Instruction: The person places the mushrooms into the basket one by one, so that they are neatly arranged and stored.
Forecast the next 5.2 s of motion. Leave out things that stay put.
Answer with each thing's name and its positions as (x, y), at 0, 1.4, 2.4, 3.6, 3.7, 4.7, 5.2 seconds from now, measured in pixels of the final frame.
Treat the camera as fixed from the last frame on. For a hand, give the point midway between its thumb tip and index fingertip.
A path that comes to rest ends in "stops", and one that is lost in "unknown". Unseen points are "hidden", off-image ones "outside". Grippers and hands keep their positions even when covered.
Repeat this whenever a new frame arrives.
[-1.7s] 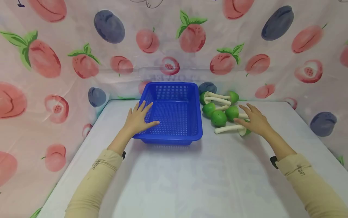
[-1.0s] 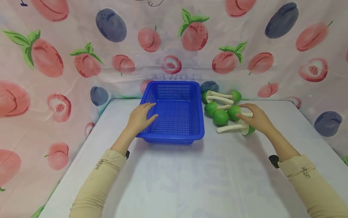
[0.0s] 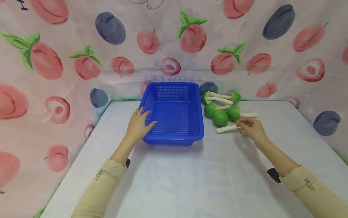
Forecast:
green-capped toy mushroom: (234, 128) (237, 126) (251, 116) (203, 90) (200, 90) (157, 79) (162, 89)
right hand: (237, 123) (225, 127) (238, 118) (207, 97) (203, 96) (166, 83) (169, 92)

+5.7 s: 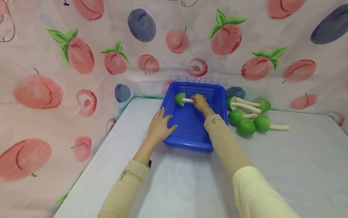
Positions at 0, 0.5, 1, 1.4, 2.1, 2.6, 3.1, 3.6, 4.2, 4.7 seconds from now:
green-capped toy mushroom: (269, 126) (269, 126) (269, 126) (269, 126) (269, 126) (269, 126) (269, 126) (266, 122) (264, 122) (262, 122)
right hand: (193, 101) (194, 101) (193, 97) (185, 85) (214, 97) (241, 111) (261, 118) (263, 119) (260, 120) (258, 122)

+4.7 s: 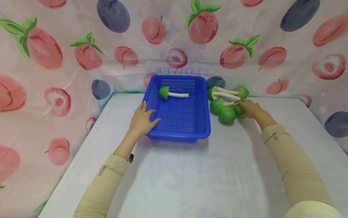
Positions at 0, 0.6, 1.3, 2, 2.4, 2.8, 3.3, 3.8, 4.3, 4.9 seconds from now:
green-capped toy mushroom: (240, 110) (240, 110) (244, 105) (244, 105) (241, 103) (234, 100) (221, 95) (206, 93) (195, 92) (187, 94)
right hand: (238, 110) (238, 111) (240, 106) (241, 105) (239, 103) (236, 102) (226, 98) (211, 94) (200, 92) (192, 95)

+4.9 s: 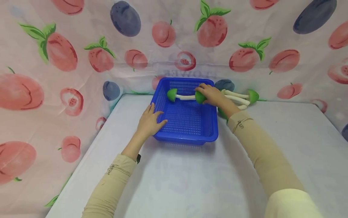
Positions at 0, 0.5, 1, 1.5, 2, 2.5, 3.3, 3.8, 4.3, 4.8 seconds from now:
right hand: (199, 98) (197, 101) (199, 93) (199, 95) (200, 93) (199, 91) (201, 89) (218, 91) (233, 97) (241, 104)

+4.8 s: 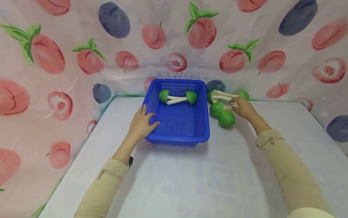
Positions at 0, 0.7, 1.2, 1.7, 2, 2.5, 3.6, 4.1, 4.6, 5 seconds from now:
green-capped toy mushroom: (222, 109) (222, 108) (221, 109) (221, 104) (220, 100) (220, 97) (198, 86) (182, 79) (168, 72) (162, 79)
right hand: (232, 104) (228, 108) (227, 109) (228, 105) (228, 102) (227, 98) (205, 89) (191, 83) (176, 77) (170, 84)

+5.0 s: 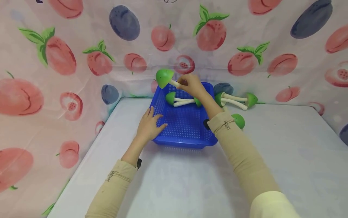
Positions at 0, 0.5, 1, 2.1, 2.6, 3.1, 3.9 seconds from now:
green-capped toy mushroom: (171, 81) (172, 92) (173, 99) (175, 109) stops
right hand: (178, 86) (179, 95) (180, 101) (179, 110) (176, 109) (174, 98) (185, 100)

